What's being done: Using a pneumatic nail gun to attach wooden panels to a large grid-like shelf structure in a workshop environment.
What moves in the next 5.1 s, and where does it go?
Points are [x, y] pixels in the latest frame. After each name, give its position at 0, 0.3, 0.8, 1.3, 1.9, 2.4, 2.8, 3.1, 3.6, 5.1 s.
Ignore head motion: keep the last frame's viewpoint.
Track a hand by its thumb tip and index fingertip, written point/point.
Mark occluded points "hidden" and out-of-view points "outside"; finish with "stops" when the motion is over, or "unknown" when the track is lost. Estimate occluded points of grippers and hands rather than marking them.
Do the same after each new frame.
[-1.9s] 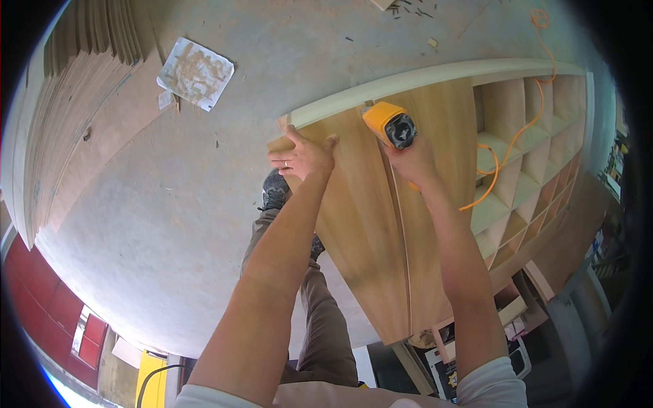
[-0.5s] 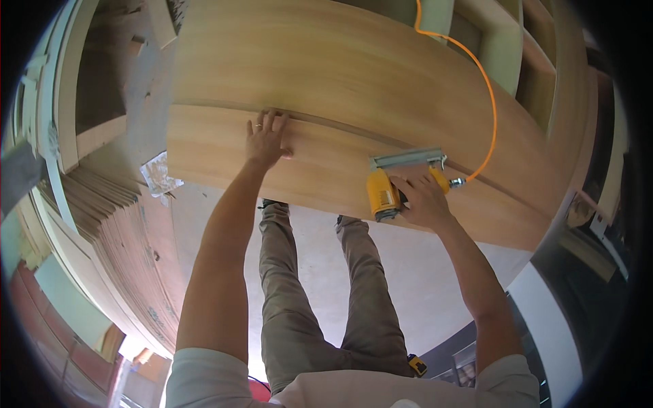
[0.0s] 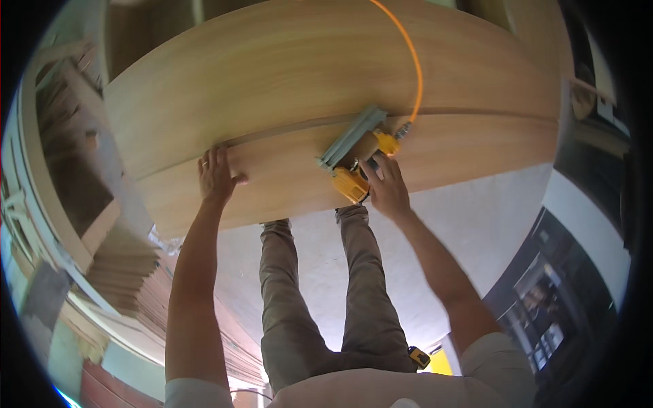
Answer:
yellow pneumatic nail gun: [359, 158] [362, 155] [362, 155] [362, 155] [362, 155] [362, 155] [362, 155] [362, 155] [362, 155] [303, 154]
long narrow wooden panel: [321, 171] [329, 169] [346, 164] [346, 163] [344, 163] [359, 154] [385, 155] [382, 150] [381, 156] [289, 176]
left hand: [245, 180]/[224, 146] [260, 167]/[249, 138] [278, 154]/[270, 133] [279, 152]/[272, 132] [277, 152]/[272, 132] [269, 151]/[261, 131] [272, 151]/[265, 131] [273, 152]/[267, 133] [276, 154]/[272, 134] [274, 149]/[239, 135]
right hand: [370, 184]/[365, 163] [364, 198]/[363, 201] [368, 202]/[362, 202] [370, 202]/[364, 203] [369, 202]/[364, 204] [359, 196]/[357, 198] [374, 193]/[372, 200] [379, 193]/[375, 195] [379, 196]/[377, 200] [308, 167]/[291, 148]

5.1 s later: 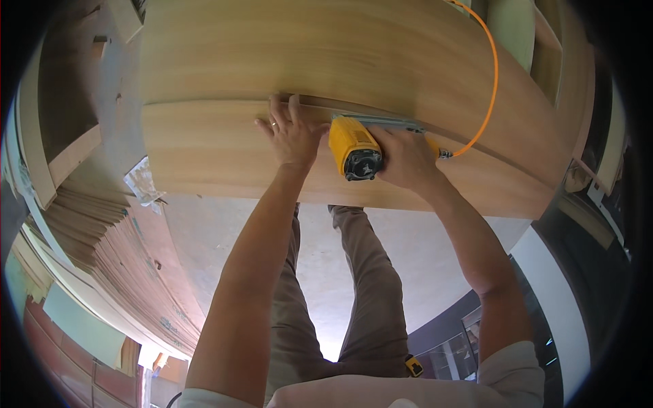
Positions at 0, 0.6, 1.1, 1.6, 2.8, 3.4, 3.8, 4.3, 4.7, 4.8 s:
yellow pneumatic nail gun: [375, 145] [349, 137] [331, 127] [449, 184] [476, 172] [476, 172] [472, 169] [481, 193] [519, 197] [515, 191]
long narrow wooden panel: [321, 163] [321, 163] [321, 163] [321, 163] [378, 158] [383, 163] [386, 168] [415, 171] [435, 173] [430, 175]
right hand: [377, 161]/[370, 134] [356, 150]/[348, 128] [329, 141]/[336, 126] [433, 195]/[433, 177] [468, 178]/[469, 163] [470, 182]/[467, 164] [466, 185]/[462, 164] [466, 198]/[464, 188] [505, 205]/[506, 198] [502, 202]/[504, 195]

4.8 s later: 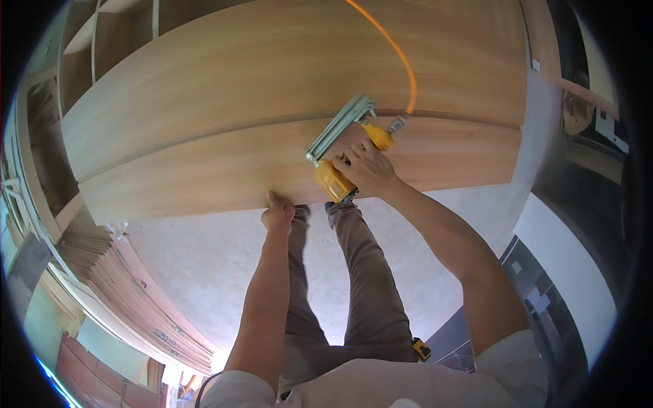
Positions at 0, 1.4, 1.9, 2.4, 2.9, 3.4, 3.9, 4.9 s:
yellow pneumatic nail gun: [347, 148] [348, 136] [348, 136] [348, 136] [348, 136] [348, 136] [348, 136] [383, 149]
long narrow wooden panel: [301, 168] [365, 158] [371, 157] [374, 156] [373, 157] [372, 159] [355, 168] [387, 155]
left hand: [268, 192]/[281, 202] [400, 126]/[401, 114] [405, 126]/[405, 117] [407, 126]/[408, 120] [407, 125]/[408, 120] [411, 133]/[410, 117] [441, 163]/[435, 137] [435, 161]/[428, 137]
right hand: [347, 171]/[343, 161] [436, 182]/[429, 188] [443, 179]/[436, 191] [441, 181]/[439, 200] [443, 179]/[439, 198] [441, 181]/[440, 198] [452, 182]/[444, 192] [383, 150]/[373, 151]

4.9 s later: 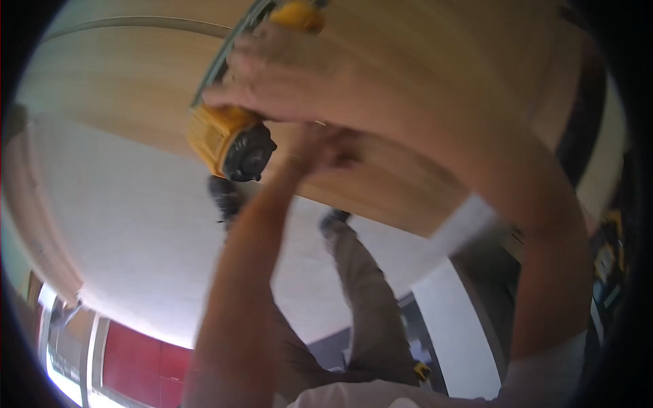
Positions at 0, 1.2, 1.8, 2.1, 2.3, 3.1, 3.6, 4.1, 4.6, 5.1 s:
yellow pneumatic nail gun: [243, 97] [495, 177] [494, 176] [496, 178] [492, 176] [471, 127] [474, 117] [463, 124] [462, 140] [459, 136]
left hand: [344, 168]/[348, 134] [334, 154]/[342, 115] [331, 153]/[341, 114] [333, 156]/[340, 115] [334, 155]/[340, 115] [342, 155]/[348, 122] [339, 152]/[344, 117] [341, 154]/[346, 120] [341, 152]/[346, 119] [345, 154]/[352, 121]
right hand: [245, 99]/[227, 95] [496, 188]/[493, 188] [494, 186]/[492, 186] [496, 189]/[494, 188] [492, 187]/[489, 186] [476, 139]/[466, 128] [480, 127]/[470, 112] [467, 136]/[457, 121] [471, 152]/[457, 141] [466, 150]/[456, 138]

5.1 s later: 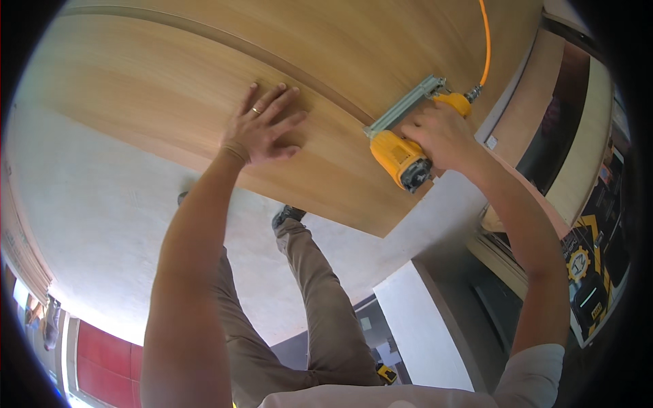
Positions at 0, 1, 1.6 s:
yellow pneumatic nail gun: [414, 135] [325, 67] [265, 37]
left hand: [295, 150]/[304, 116] [309, 142]/[308, 119] [214, 139]/[201, 103]
right hand: [421, 149]/[410, 137] [344, 84]/[321, 62] [281, 50]/[258, 31]

